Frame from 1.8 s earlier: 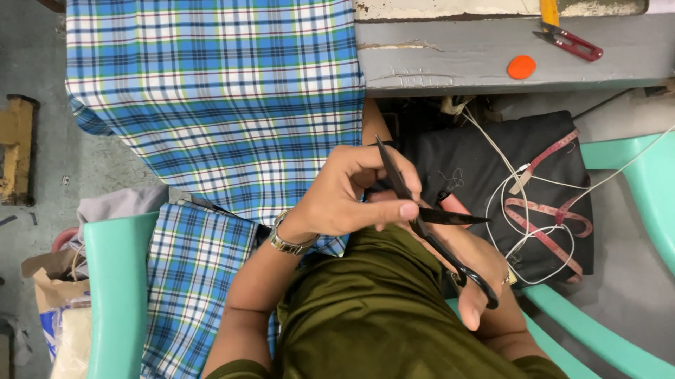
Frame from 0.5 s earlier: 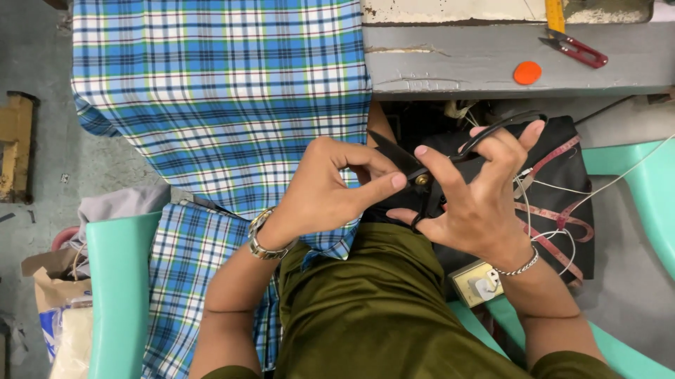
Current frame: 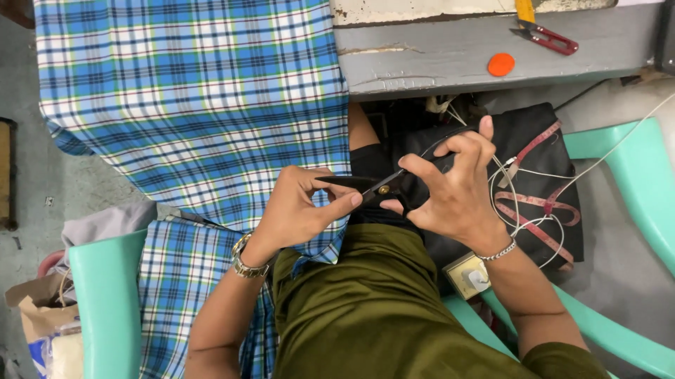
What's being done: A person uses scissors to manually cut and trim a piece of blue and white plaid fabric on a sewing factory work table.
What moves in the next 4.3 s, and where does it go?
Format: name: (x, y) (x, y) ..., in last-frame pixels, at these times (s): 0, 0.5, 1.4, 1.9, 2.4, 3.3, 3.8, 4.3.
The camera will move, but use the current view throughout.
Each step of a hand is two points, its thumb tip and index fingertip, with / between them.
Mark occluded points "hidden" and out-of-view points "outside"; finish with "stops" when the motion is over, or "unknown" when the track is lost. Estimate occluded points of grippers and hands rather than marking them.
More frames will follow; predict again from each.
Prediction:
black tailor's scissors: (384, 189) (413, 144) (374, 204) (373, 221) (368, 227) (373, 223) (362, 223) (362, 217)
left hand: (361, 195)/(354, 212) (320, 174)/(313, 152) (388, 187)/(388, 146) (395, 186)/(383, 149) (360, 130)/(365, 131) (361, 188)/(358, 157) (375, 207)/(368, 156) (374, 202)/(373, 171)
right hand: (378, 202)/(406, 160) (384, 177)/(433, 128) (415, 275)/(352, 219) (443, 287)/(347, 251) (406, 262)/(342, 263) (431, 277)/(345, 256) (418, 279)/(345, 251) (400, 275)/(354, 250)

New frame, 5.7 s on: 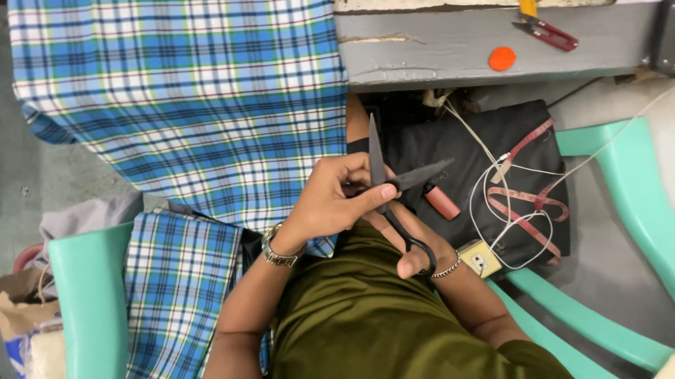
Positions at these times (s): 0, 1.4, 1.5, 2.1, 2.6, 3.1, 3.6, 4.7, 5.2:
black tailor's scissors: (382, 197) (348, 162) (345, 162) (347, 162) (343, 163) (346, 164) (355, 156) (352, 157) (354, 161)
red thread snips: (547, 33) (411, 138) (398, 136) (384, 134) (370, 147) (380, 122) (376, 139) (392, 120) (404, 119)
left hand: (394, 188)/(396, 179) (355, 139)/(358, 150) (357, 139)/(361, 151) (355, 144)/(360, 150) (353, 146)/(358, 152) (357, 149)/(360, 150) (363, 144)/(366, 145) stops
right hand: (392, 288)/(356, 203) (390, 130)/(389, 132) (389, 127)/(388, 130) (375, 140)/(375, 141) (370, 141)/(371, 146) (371, 130)/(375, 141) (373, 132)/(377, 142) (375, 125)/(381, 137) (377, 115)/(387, 115)

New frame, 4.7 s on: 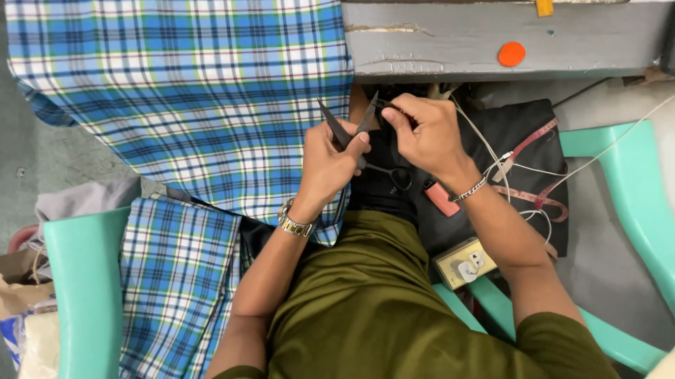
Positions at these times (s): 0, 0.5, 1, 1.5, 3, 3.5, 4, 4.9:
black tailor's scissors: (354, 148) (357, 153) (360, 152) (366, 160) (367, 167) (332, 197) (341, 196) (349, 199)
red thread snips: (399, 112) (412, 111) (413, 103) (467, 74) (496, 90) (490, 113) (462, 122) (394, 179)
left hand: (364, 134)/(368, 135) (367, 135)/(371, 137) (369, 139)/(371, 143) (385, 142)/(380, 157) (384, 157)/(386, 156) (346, 161)/(345, 189) (345, 144)/(364, 169) (322, 136)/(377, 154)
right hand: (379, 116)/(385, 129) (382, 107)/(393, 107) (365, 121)/(400, 101) (430, 65)/(445, 67) (478, 57)/(499, 79) (494, 86)/(491, 102) (458, 116)/(454, 118) (384, 165)/(388, 176)

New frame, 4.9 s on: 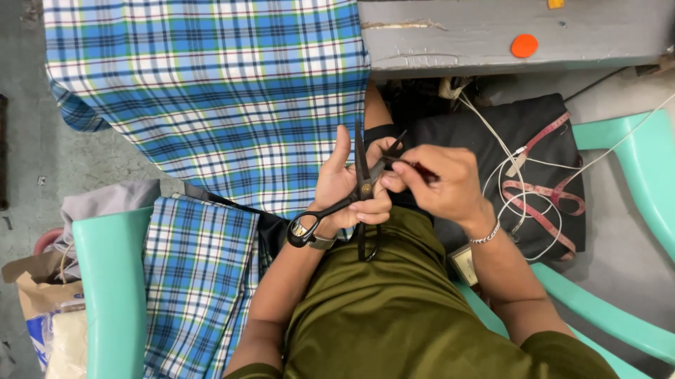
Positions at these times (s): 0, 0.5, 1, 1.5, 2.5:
black tailor's scissors: (366, 187) (371, 188) (366, 168) (377, 163) (372, 166)
red thread snips: (409, 165) (420, 161) (465, 134) (414, 161) (521, 72)
left hand: (337, 128)/(392, 141) (344, 130)/(402, 143) (368, 147)/(365, 147) (388, 160)/(377, 162) (387, 156)/(378, 161)
right hand: (400, 152)/(404, 163) (405, 147)/(408, 150) (455, 130)/(451, 125) (398, 150)/(400, 149) (507, 68)/(506, 80)

